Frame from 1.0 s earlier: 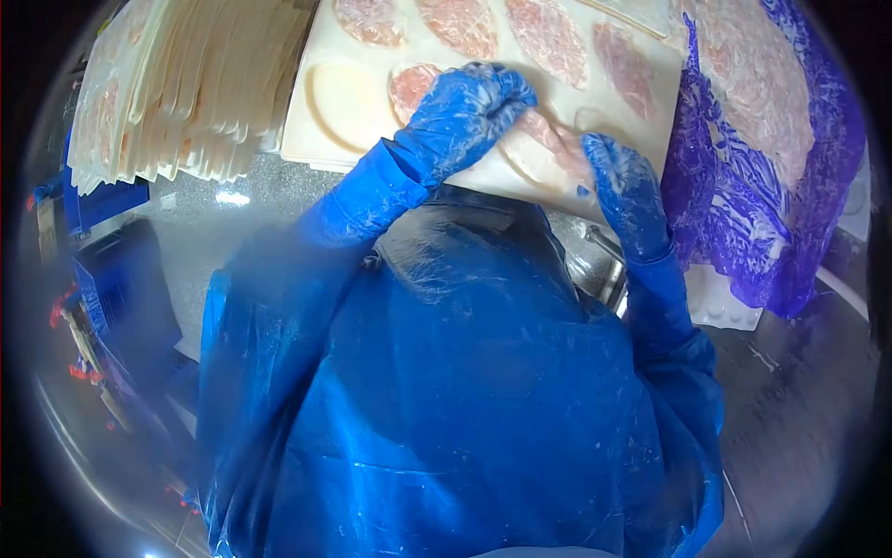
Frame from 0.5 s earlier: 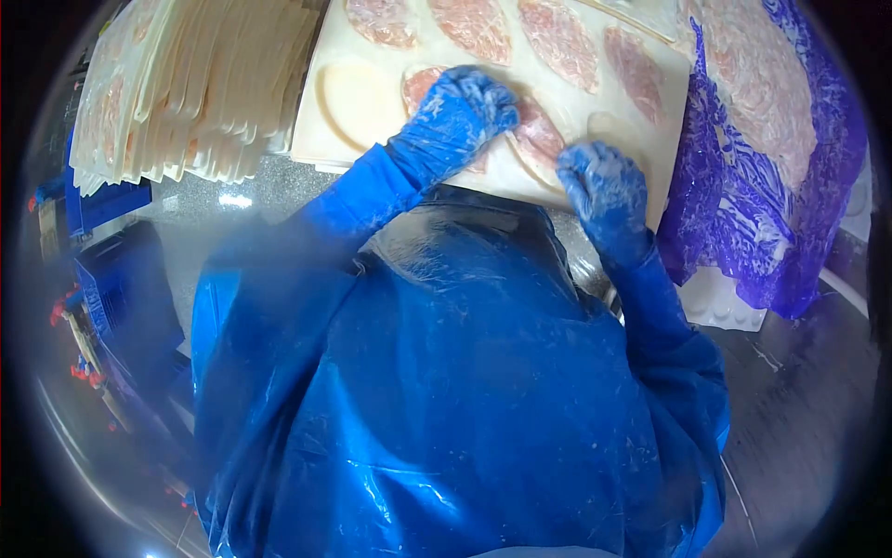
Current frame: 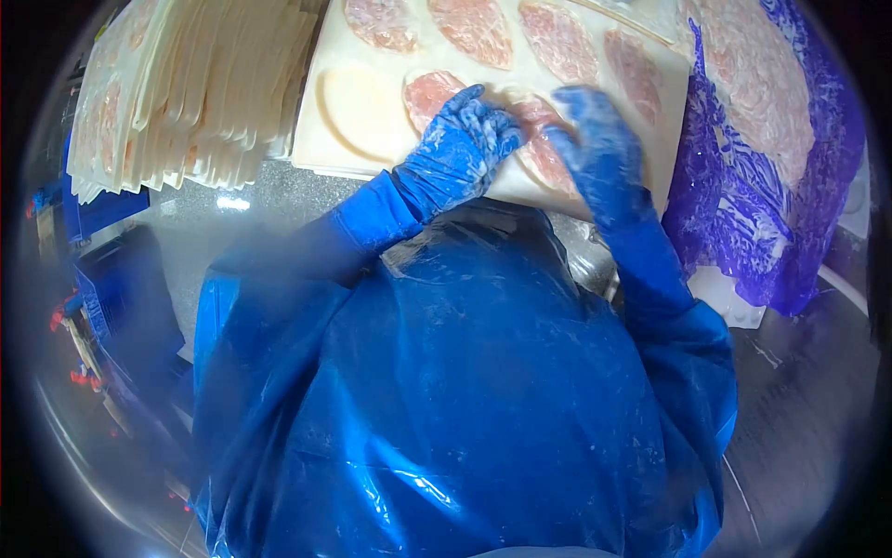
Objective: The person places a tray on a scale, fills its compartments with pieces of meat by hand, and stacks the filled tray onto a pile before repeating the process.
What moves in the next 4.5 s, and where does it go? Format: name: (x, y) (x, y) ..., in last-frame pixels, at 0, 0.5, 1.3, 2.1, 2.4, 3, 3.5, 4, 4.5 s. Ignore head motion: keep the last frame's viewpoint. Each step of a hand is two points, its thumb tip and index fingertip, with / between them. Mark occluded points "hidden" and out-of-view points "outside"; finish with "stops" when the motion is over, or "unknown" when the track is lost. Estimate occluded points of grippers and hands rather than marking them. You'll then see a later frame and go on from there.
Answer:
pink raw meat slice: (544, 144) (550, 148) (563, 168) (545, 140) (538, 129) stops
pale raw meat slice: hidden hidden hidden (747, 161) (641, 177) (620, 174) stops
left hand: (489, 150)/(521, 132) (490, 150)/(518, 132) (558, 166)/(577, 102) (547, 130)/(548, 89) (581, 136)/(586, 102) (606, 141)/(604, 121) (612, 130)/(627, 81) (629, 205)/(652, 152) (634, 184)/(652, 151)
right hand: (552, 124)/(559, 97) (572, 138)/(579, 126) (663, 187)/(666, 150) (755, 154)/(756, 137) (660, 137)/(661, 123) (635, 234)/(629, 213) (637, 254)/(648, 203) (746, 126)/(752, 116) (745, 147)/(745, 138)

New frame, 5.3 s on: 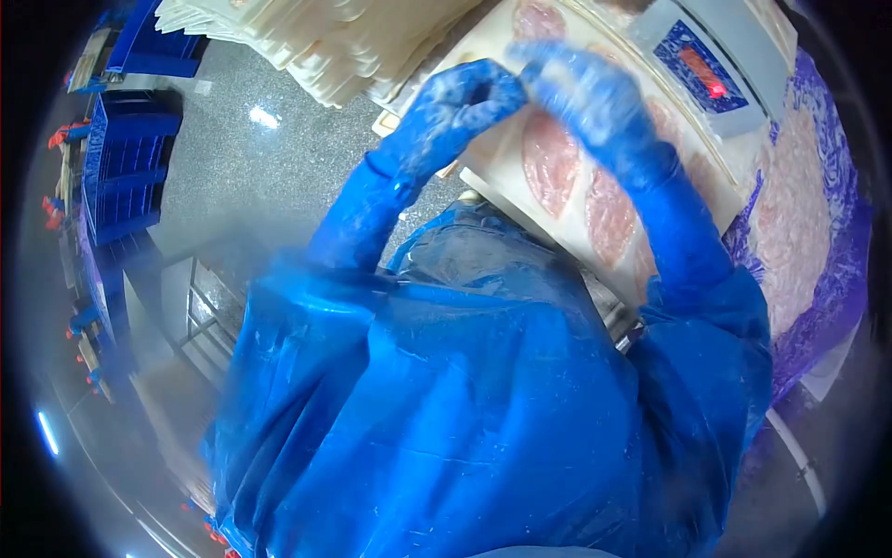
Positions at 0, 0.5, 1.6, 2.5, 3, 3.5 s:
pink raw meat slice: (637, 191) (504, 111) (480, 116) (483, 124) hidden hidden
left hand: (514, 107)/(516, 98) (486, 100)/(492, 80) (444, 132)/(472, 104) (468, 116)/(486, 84) (534, 123)/(540, 68) (535, 125)/(549, 81)
right hand: (530, 88)/(516, 43) (518, 146)/(510, 125) (486, 90)/(485, 72) (515, 120)/(503, 96) (588, 174)/(586, 152) (743, 277)/(750, 266)

